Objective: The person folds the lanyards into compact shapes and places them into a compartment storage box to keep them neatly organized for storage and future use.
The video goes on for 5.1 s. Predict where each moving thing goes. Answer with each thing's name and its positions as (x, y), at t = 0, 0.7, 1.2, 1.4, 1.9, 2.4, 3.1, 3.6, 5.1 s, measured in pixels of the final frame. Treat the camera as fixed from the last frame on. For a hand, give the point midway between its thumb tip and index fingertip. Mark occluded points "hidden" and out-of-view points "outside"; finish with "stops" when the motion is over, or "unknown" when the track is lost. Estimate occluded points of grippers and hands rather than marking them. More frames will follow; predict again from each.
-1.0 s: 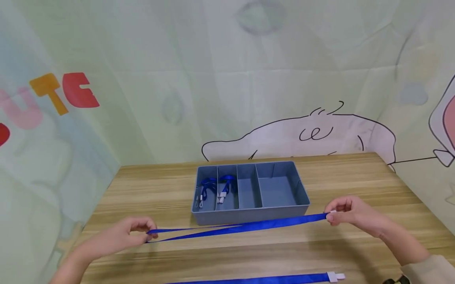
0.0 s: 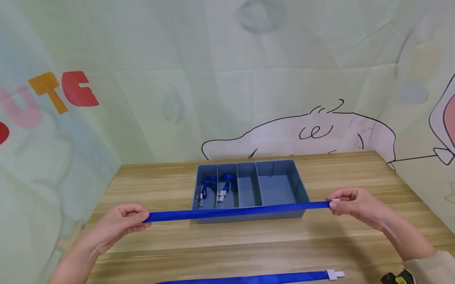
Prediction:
blue lanyard with white clip: (240, 211) (246, 211) (251, 211) (254, 212) (259, 220) (261, 234) (267, 224) (269, 228) (257, 225)
left hand: (142, 214) (146, 216) (153, 216) (161, 215) (185, 204) (216, 207) (253, 205) (256, 206) (215, 196)
right hand: (320, 202) (328, 198) (331, 195) (333, 193) (319, 186) (287, 191) (253, 204) (247, 192) (287, 253)

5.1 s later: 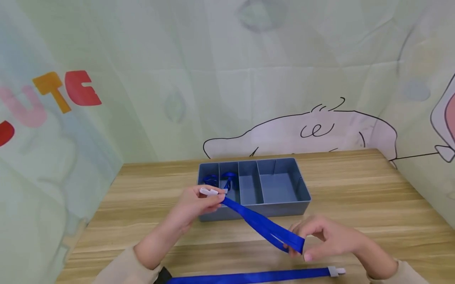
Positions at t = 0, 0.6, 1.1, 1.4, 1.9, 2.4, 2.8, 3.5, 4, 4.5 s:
blue lanyard with white clip: (259, 222) (259, 208) (257, 202) (258, 198) (259, 197) (258, 198) (258, 199) (258, 199) (260, 201) (264, 203)
left hand: (216, 194) (211, 196) (211, 196) (212, 195) (213, 195) (212, 199) (212, 198) (213, 199) (215, 199) (225, 198)
right hand: (288, 250) (292, 217) (292, 204) (291, 193) (296, 193) (295, 193) (293, 196) (295, 195) (298, 193) (294, 190)

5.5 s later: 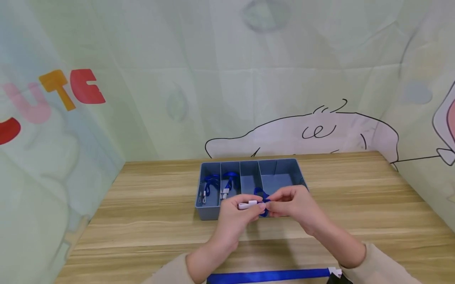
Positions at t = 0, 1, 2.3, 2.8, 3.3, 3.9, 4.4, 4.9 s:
blue lanyard with white clip: (261, 203) (262, 202) (264, 208) (268, 214) (270, 218) (269, 217) (268, 211) (269, 213)
left hand: (254, 200) (248, 196) (244, 203) (251, 208) (250, 210) (248, 209) stops
right hand: (257, 204) (252, 206) (263, 206) (267, 215) (274, 224) (276, 226) (272, 218) (275, 213)

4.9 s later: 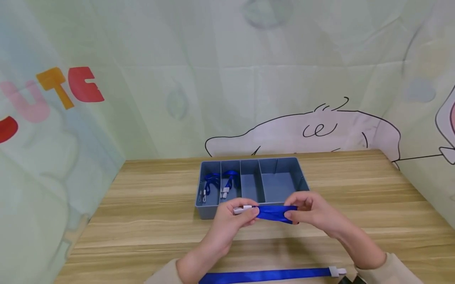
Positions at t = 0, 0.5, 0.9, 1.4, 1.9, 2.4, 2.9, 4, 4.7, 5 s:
blue lanyard with white clip: (269, 212) (268, 207) (274, 202) (273, 202) (269, 204) (267, 202) (268, 201) (276, 198) (273, 200) (275, 202)
left hand: (249, 205) (248, 203) (254, 202) (253, 201) (246, 201) (245, 200) (247, 198) (265, 195) (265, 197) (262, 195)
right hand: (276, 213) (274, 209) (281, 186) (279, 189) (284, 209) (278, 199) (280, 195) (274, 198) (267, 200) (271, 200)

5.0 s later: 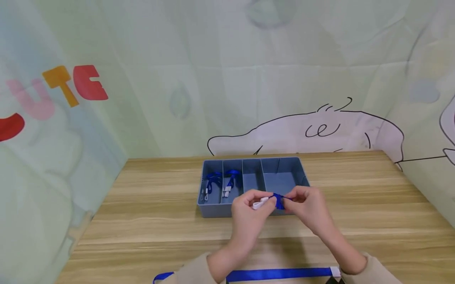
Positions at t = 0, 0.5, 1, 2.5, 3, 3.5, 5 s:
left hand: (264, 195) (251, 194) (252, 194) (255, 197) (257, 199) (253, 193) (254, 195)
right hand: (273, 200) (283, 195) (277, 191) (278, 218) (283, 203) (287, 205) (279, 188)

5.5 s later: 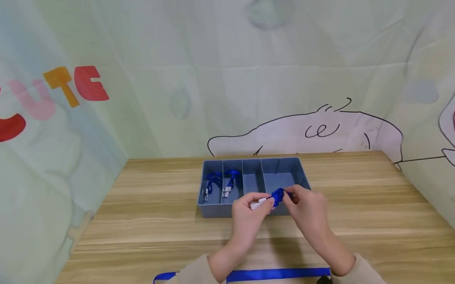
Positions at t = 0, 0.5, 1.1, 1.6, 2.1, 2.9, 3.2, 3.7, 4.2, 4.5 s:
blue lanyard with white clip: (275, 197) (270, 193) (272, 194) (274, 198) (276, 202) (272, 198) (270, 200) (266, 200) (259, 197) (255, 196)
left hand: (264, 196) (264, 192) (267, 196) (267, 198) (261, 198) (259, 197) (256, 199) (252, 199) (245, 197) (241, 195)
right hand: (276, 191) (265, 193) (266, 198) (268, 197) (267, 201) (268, 198) (266, 200) (266, 199) (290, 176) (296, 174)

